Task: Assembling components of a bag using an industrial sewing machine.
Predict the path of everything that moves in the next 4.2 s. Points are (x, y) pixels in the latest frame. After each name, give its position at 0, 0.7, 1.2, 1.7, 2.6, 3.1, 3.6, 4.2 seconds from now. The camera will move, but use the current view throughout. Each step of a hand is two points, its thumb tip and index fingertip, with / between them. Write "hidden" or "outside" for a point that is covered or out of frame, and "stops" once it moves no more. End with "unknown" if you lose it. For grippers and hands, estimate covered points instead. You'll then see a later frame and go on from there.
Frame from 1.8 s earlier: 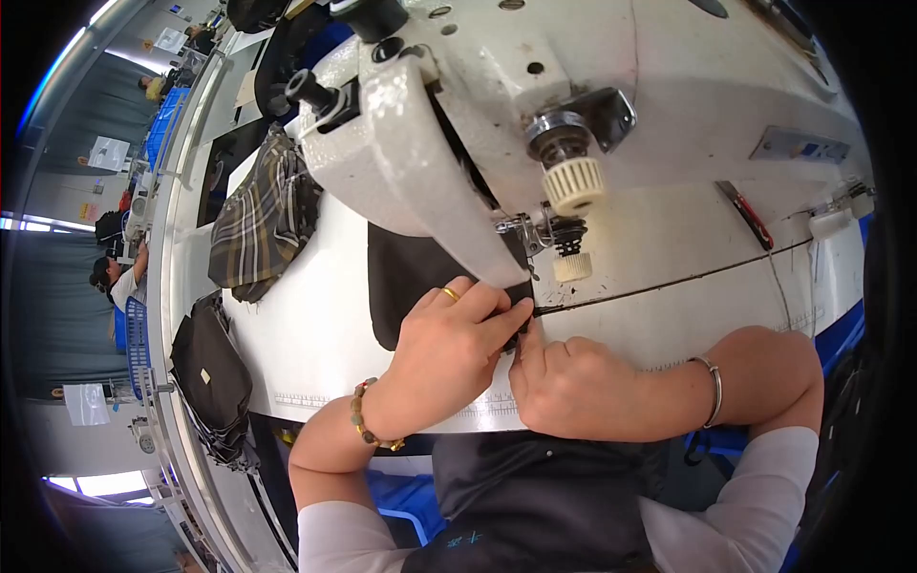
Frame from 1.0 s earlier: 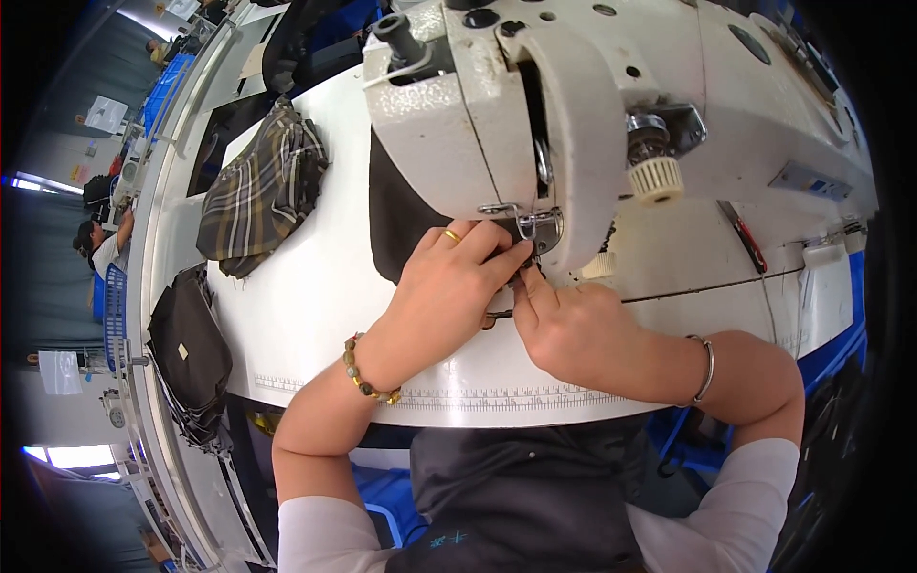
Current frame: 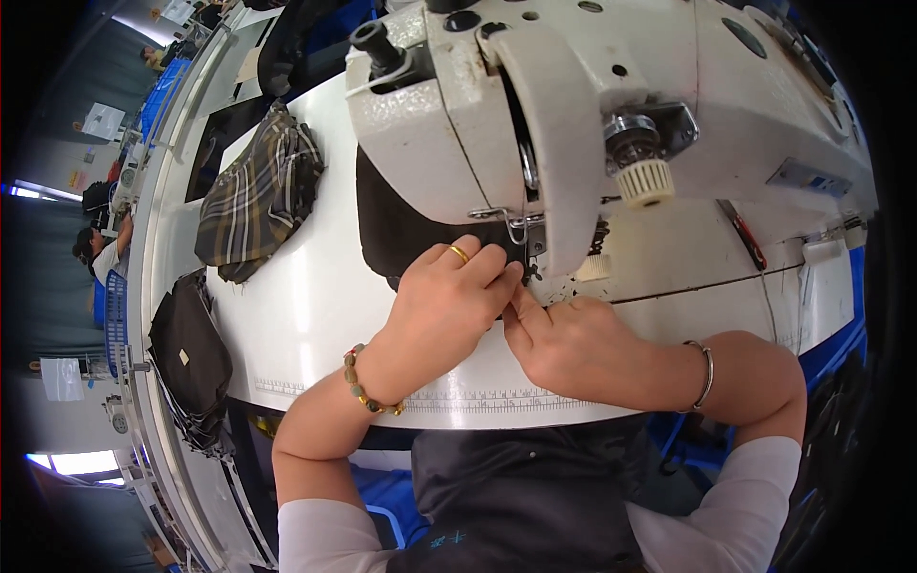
black fabric bag panel with cream label: (408, 222) (404, 225) (402, 212) (396, 206) (396, 228) (394, 218) (403, 257) (410, 265)
left hand: (492, 300)/(507, 274) (500, 294)/(515, 268) (498, 288)/(509, 260) (477, 266)/(500, 233) (502, 282)/(518, 246) (487, 283)/(499, 248) (498, 307)/(509, 284) (502, 316)/(519, 286)
right hand: (538, 334)/(527, 311) (540, 337)/(529, 314) (533, 329)/(527, 305) (530, 312)/(508, 280) (536, 318)/(524, 296) (547, 302)/(534, 277) (549, 348)/(531, 312) (547, 363)/(532, 325)

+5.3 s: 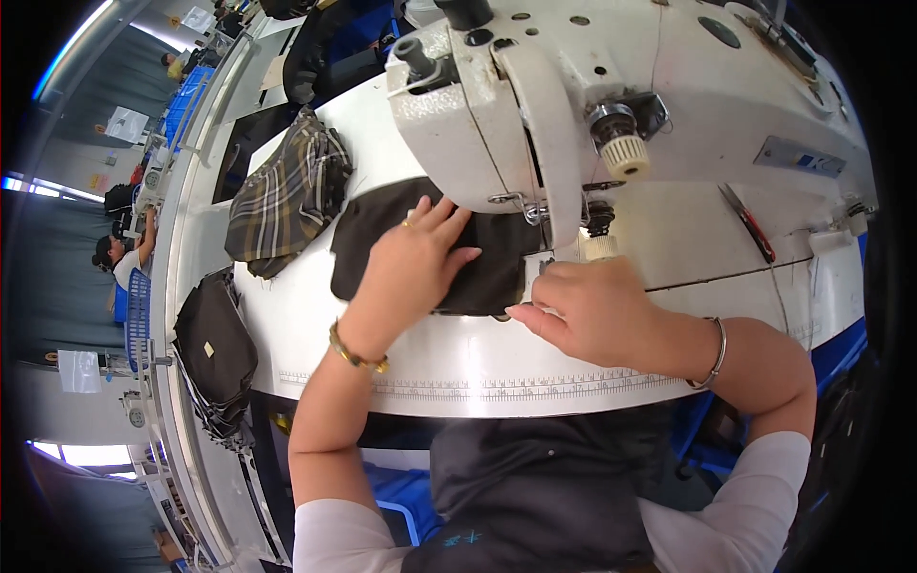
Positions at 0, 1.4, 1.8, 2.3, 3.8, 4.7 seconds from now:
black fabric bag panel with cream label: (437, 251) (500, 381) (504, 381) (506, 386) (501, 387) (449, 364)
left hand: (472, 252)/(462, 215) (495, 316)/(491, 303) (501, 310)/(487, 288) (503, 318)/(497, 295) (511, 320)/(509, 307) (489, 318)/(495, 310)
right hand: (518, 321)/(555, 310) (534, 319)/(549, 314) (536, 320)/(533, 301) (530, 319)/(529, 306) (529, 322)/(538, 309) (543, 300)/(518, 290)

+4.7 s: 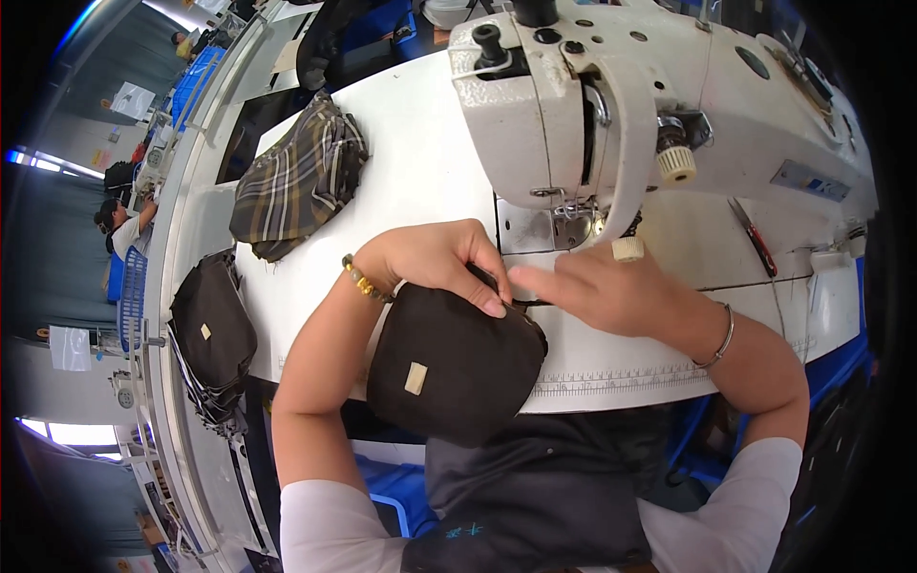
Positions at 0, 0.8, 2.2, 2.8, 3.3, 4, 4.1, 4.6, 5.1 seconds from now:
black fabric bag panel with cream label: (456, 358) (425, 271) (448, 223) (437, 222) (473, 292) (488, 301) (494, 299) (487, 308) (489, 308)
left hand: (498, 314)/(504, 307) (515, 273)/(530, 232) (531, 285)/(547, 267) (529, 257)/(542, 240) (546, 315)/(548, 257) (514, 407)/(514, 397) (510, 409)/(511, 400) (479, 403)/(484, 403) (491, 411)/(503, 393)
right hand: (553, 299)/(530, 287) (558, 289)/(562, 286) (590, 278)/(567, 262) (590, 264)/(566, 242) (587, 267)/(571, 245) (560, 383)/(574, 372) (542, 405)/(559, 397) (520, 404)/(529, 394) (544, 415)/(542, 391)

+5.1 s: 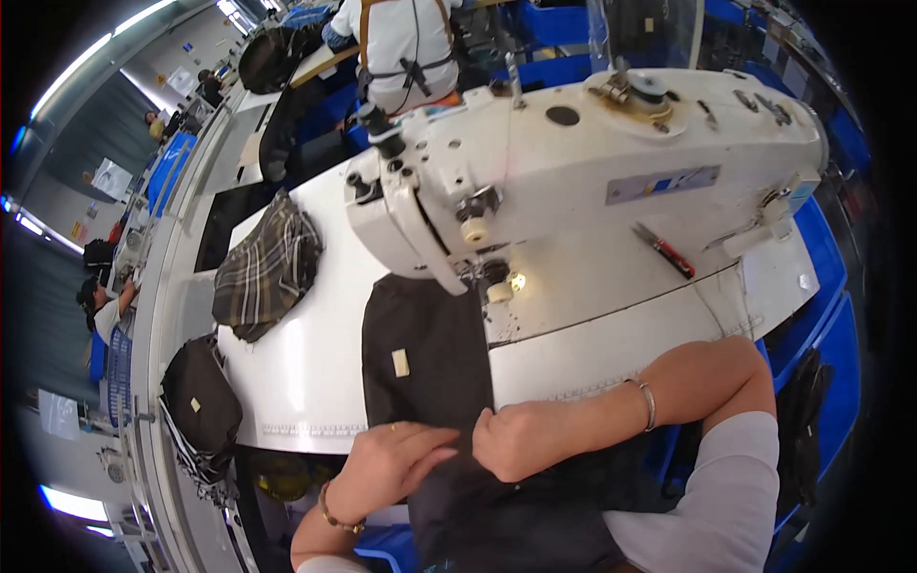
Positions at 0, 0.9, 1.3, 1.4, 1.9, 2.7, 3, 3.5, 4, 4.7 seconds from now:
black fabric bag panel with cream label: (430, 365) (420, 318) (408, 288) (408, 284) (418, 294) (393, 273) (384, 288) (385, 311) (387, 315) (377, 320)
left hand: (445, 451)/(452, 434) (470, 361)/(482, 328) (452, 322)/(468, 304) (450, 322)/(465, 305) (455, 365)/(467, 347) (443, 330)/(460, 308) (453, 347)/(471, 303) (463, 357)/(470, 320) (450, 359)/(453, 343) (443, 346)/(442, 322)
right hand: (497, 449)/(489, 429) (498, 390)/(495, 371) (492, 353)/(491, 338) (496, 348)/(493, 334) (524, 358)/(491, 345) (515, 315)/(480, 295) (508, 319)/(500, 311) (503, 320)/(503, 313) (504, 324)/(507, 320) (505, 309)/(509, 305)

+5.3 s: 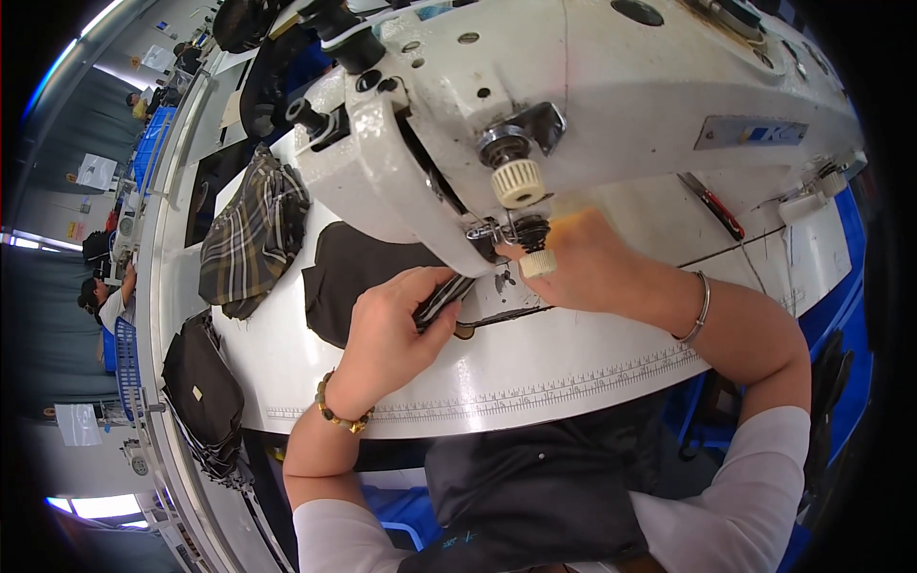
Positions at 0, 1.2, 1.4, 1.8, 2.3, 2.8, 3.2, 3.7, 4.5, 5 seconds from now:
black fabric bag panel with cream label: (380, 272) (406, 298) (403, 296) (397, 285) (459, 342) (847, 376) (825, 399) (834, 389) (839, 374) (837, 370)
left hand: (451, 308)/(448, 275) (491, 344)/(507, 309) (495, 343)/(511, 307) (493, 324)/(501, 290) (494, 395)/(512, 372) (433, 364)/(429, 346) (431, 356)/(420, 337) (419, 352)/(413, 336) (410, 349)/(406, 329) (423, 360)/(423, 342)
right hand: (531, 261)/(539, 260) (534, 291)/(517, 282) (538, 293)/(505, 276) (538, 280)/(498, 258) (516, 337)/(504, 322) unknown

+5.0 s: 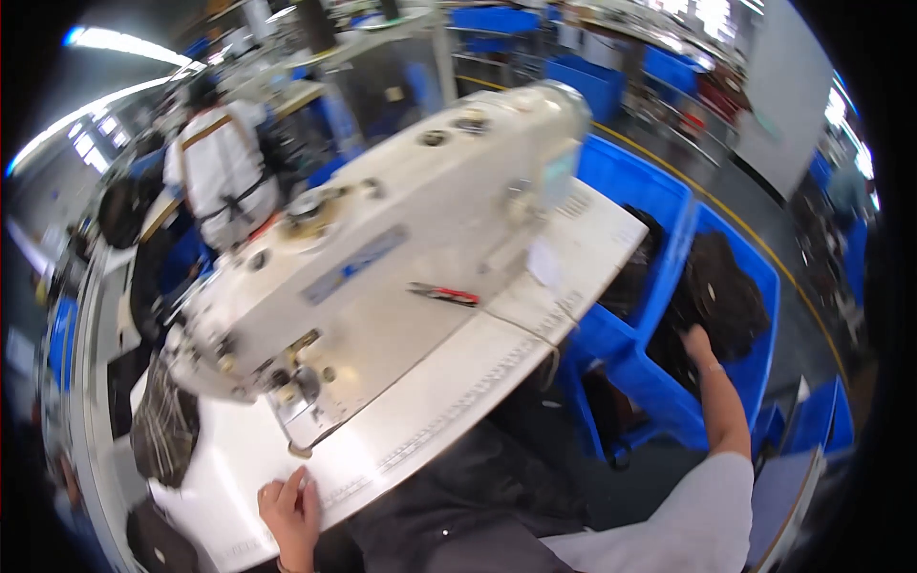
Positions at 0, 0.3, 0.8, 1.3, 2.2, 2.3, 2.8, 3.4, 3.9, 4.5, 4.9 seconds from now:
olive plaid fabric bag piece: (165, 427) (165, 427) (165, 427) (163, 417) (167, 405) (167, 399) (169, 428) (262, 489) (258, 487) (276, 472) (278, 467)
left hand: (306, 488)/(300, 475) (318, 490)/(310, 480) (234, 455)/(221, 445) (188, 420)/(182, 421) (147, 432)/(147, 434) (130, 431)/(133, 433) (176, 448)/(181, 441) (275, 463)/(281, 456) (187, 493)/(195, 462) (351, 487)/(318, 474) (297, 500)/(282, 491)
right hand: (672, 330)/(678, 333) (686, 342)/(682, 342) (702, 279)/(701, 277) (594, 323)/(590, 318) (545, 432)/(544, 426) (545, 431)/(543, 426) (513, 455)/(510, 447) (343, 479)/(336, 446) (331, 466)/(346, 467) (341, 452)/(335, 453) (348, 437)/(359, 444)

